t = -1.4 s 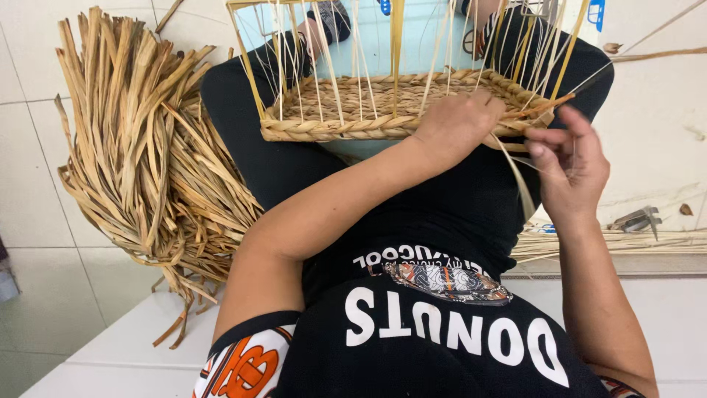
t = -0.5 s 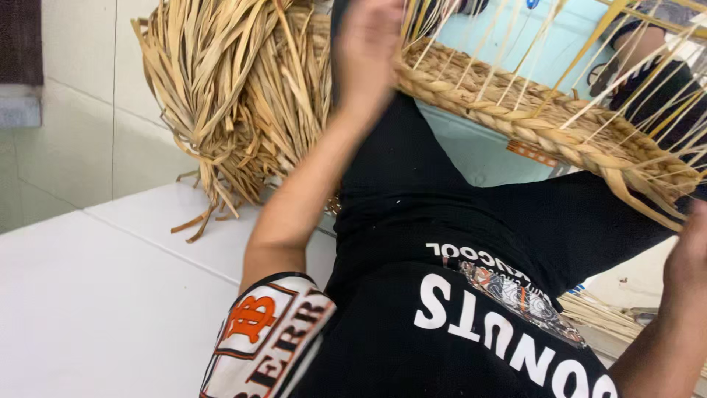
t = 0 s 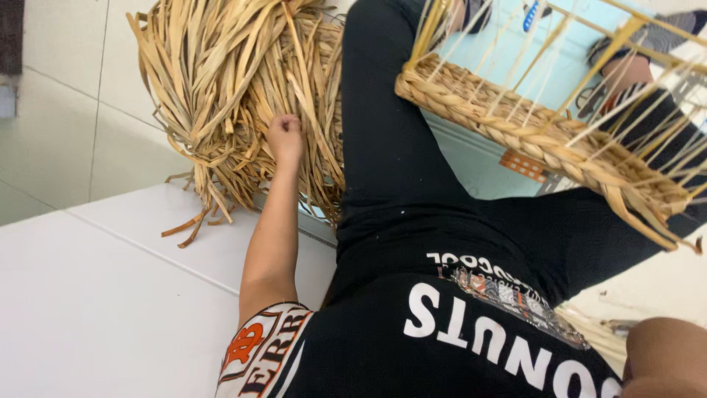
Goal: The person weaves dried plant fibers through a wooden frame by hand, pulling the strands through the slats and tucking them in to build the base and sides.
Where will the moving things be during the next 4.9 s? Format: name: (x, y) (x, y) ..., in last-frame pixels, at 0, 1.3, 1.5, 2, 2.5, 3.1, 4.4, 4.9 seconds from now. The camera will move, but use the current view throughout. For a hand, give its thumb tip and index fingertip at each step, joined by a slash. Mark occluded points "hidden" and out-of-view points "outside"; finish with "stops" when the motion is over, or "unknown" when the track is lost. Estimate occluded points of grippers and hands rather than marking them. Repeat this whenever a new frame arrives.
long dried fiber strand: hidden (316, 61) (345, 63) (455, 126) outside outside (674, 238) (702, 262)
left hand: (294, 115)/(295, 115) (325, 96)/(323, 97) (342, 74)/(352, 70) (363, 103)/(367, 98) (406, 91)/(408, 76) (656, 126)/(654, 119) (640, 193)/(651, 183) (625, 196)/(637, 197)
right hand: (610, 228)/(626, 217) (467, 168)/(461, 152) (459, 158)/(451, 150) (551, 80)/(546, 81) (639, 194)/(647, 179) (676, 269)/(699, 247) (659, 229)/(669, 231) (622, 194)/(630, 193)

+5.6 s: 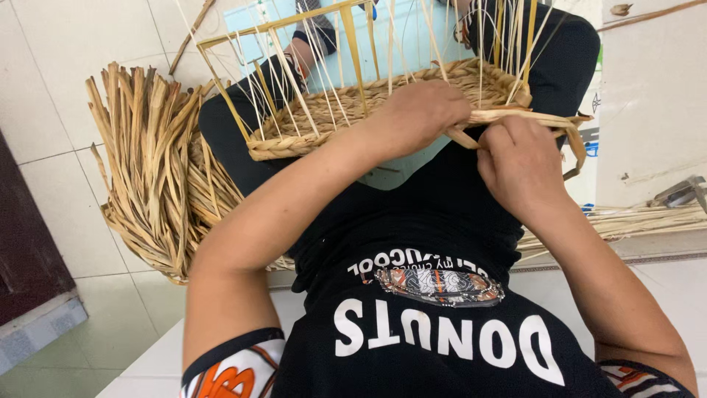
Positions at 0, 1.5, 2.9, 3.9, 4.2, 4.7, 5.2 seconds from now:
long dried fiber strand: (530, 116) (553, 109) (559, 53) (539, 107) (545, 108) (548, 102) (528, 112)
left hand: (458, 124)/(459, 119) (474, 113)/(478, 109) (489, 103)/(482, 100) (511, 94)/(507, 89) (512, 95)/(508, 89) (511, 105)/(504, 100) (518, 100)/(506, 105)
right hand: (484, 150)/(492, 148) (673, 82)/(700, 47) (548, 73)/(525, 99) (508, 136)/(526, 131) (514, 129)/(520, 125) (509, 156)/(525, 134) (533, 94)/(539, 96)

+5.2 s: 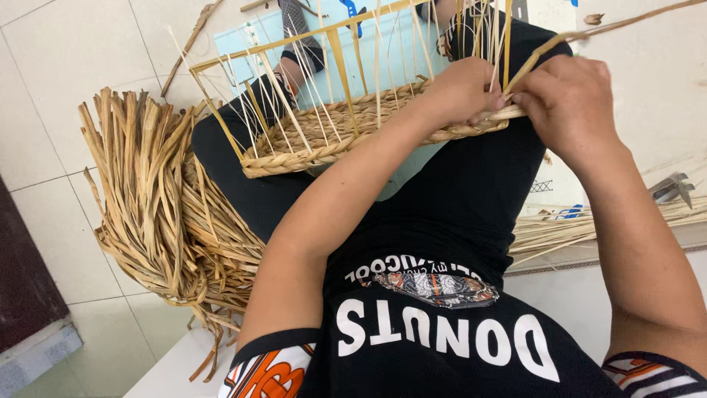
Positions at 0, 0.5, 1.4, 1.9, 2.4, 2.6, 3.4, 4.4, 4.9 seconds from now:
woven basket with upright frame: (362, 94) (360, 86) (361, 89) (363, 89) (359, 89) (359, 92) (353, 86) (356, 85) (351, 81)
long dried fiber strand: (514, 111) (536, 35) (527, 52) (553, 43) (564, 79) (599, 82) (582, 92) (495, 43) (311, 102)
left hand: (504, 99)/(492, 105) (499, 87)/(492, 86) (496, 92)/(491, 93) (501, 90)/(495, 95) (497, 94)/(493, 96) (497, 93)/(492, 99) (485, 97)/(486, 87) (489, 98)/(488, 75) (310, 100)/(318, 101)
right hand: (517, 94)/(523, 95) (497, 132)/(506, 133) (531, 73)/(539, 62) (560, 56)/(566, 45) (589, 61)/(582, 59) (630, 61)/(608, 66) (526, 93)/(526, 87) (529, 36)/(518, 55) (486, 106)/(476, 93)

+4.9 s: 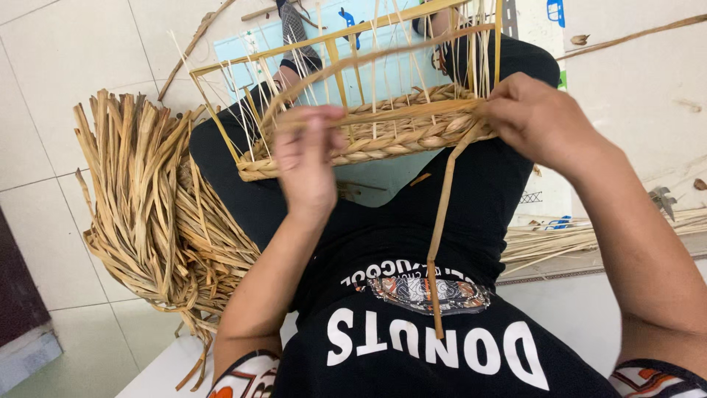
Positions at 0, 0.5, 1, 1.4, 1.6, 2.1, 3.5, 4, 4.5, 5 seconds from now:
long dried fiber strand: (320, 116) (314, 107) (446, 145) (354, 167) (353, 169) (347, 143) (324, 99) (325, 125) (307, 178) (289, 190)
left hand: (320, 114)/(328, 116) (429, 114)/(438, 90) (445, 164)/(426, 157) (472, 103)/(466, 103) (483, 137)/(480, 126) (448, 112)/(452, 101) (431, 113)/(439, 113) (455, 133)/(466, 142) (442, 154)/(419, 126) (406, 121)/(408, 115)
right hand: (486, 125)/(476, 113) (484, 115)/(487, 105) (481, 105)/(489, 106) (490, 112)/(489, 108) (476, 108)/(481, 102) (475, 108)/(487, 110) (466, 117)/(472, 116) (455, 118)/(457, 113) (457, 103)/(454, 101) (443, 112)/(451, 99)

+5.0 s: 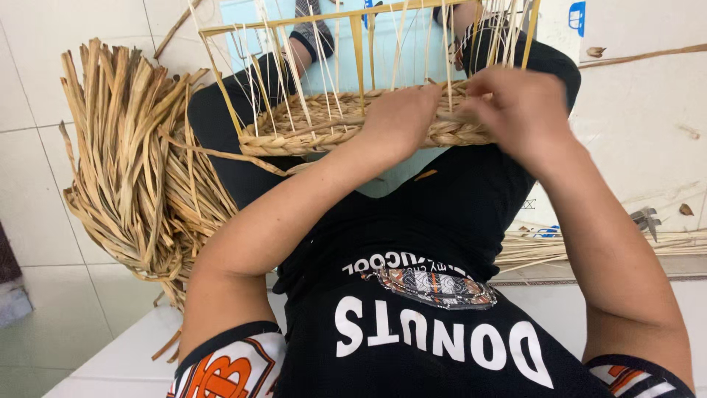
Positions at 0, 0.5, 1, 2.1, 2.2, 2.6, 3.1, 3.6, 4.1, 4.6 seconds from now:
woven basket with upright frame: (373, 82) (371, 82) (378, 85) (398, 74) stops
long dried fiber strand: (293, 169) (282, 167) (288, 181) (366, 193) (362, 195) (358, 197) (355, 202) (351, 204) (322, 223) (356, 201)
long dried fiber strand: hidden hidden hidden hidden hidden hidden hidden (183, 157) (245, 168) (348, 139)
left hand: (423, 110)/(426, 104) (465, 96)/(466, 98) (420, 124)/(420, 116) (193, 186)/(194, 190) (202, 190)/(203, 194) (208, 189)/(207, 185) (199, 184)/(198, 179) (192, 176)/(195, 177) (271, 189)/(282, 176) (324, 179)/(313, 135)
right hand: (466, 105)/(475, 93) (472, 117)/(473, 110) (459, 108)/(458, 107) (490, 105)/(494, 92) (476, 109)/(480, 99) (455, 123)/(457, 121) (446, 130)/(449, 128) (438, 128)/(444, 127) (365, 176)/(347, 145) (447, 95)/(454, 99)

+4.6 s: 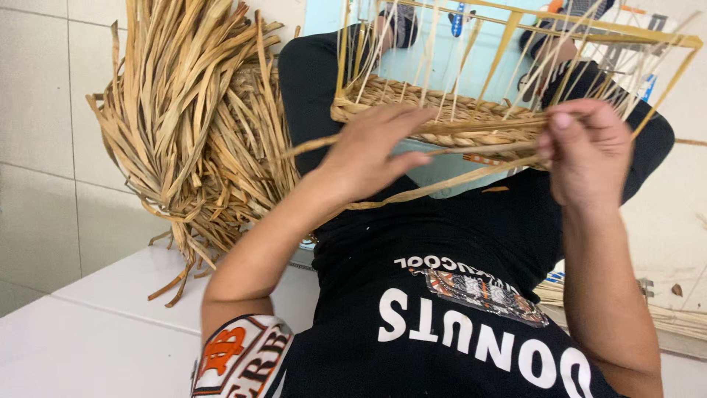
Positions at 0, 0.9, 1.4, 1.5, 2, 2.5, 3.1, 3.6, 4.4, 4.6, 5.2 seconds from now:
woven basket with upright frame: (492, 88) (469, 87) (466, 90) (461, 88) (467, 91) (465, 90) (466, 88) (459, 97) (473, 92) stops
long dried fiber strand: (425, 190) (408, 136) (388, 143) (356, 142) (373, 143) (363, 142) (352, 147) (340, 144) (424, 37) (415, 46) (383, 113)
long dried fiber strand: (453, 126) (554, 193) (427, 144) (423, 127) (417, 103) (465, 18) (403, 18) (393, 22) (398, 25) (392, 45) (391, 127)
left hand: (424, 158)/(433, 111) (546, 142)/(546, 130) (515, 127)/(520, 116) (503, 119)/(506, 111) (515, 125)/(524, 113) (529, 94)/(524, 110) (484, 137)/(484, 129) (487, 126)/(487, 117) (486, 176)/(506, 151) (490, 120)/(482, 125) (482, 126)/(490, 115)
right hand: (563, 112)/(568, 118) (548, 163)/(552, 157) (564, 122)/(564, 127) (562, 120)/(563, 125) (532, 126)/(534, 125) (546, 129)/(549, 131) (542, 118)/(536, 115) (536, 120)/(532, 119) (515, 122)/(527, 130) (521, 131)/(524, 130) (512, 143)/(511, 127)

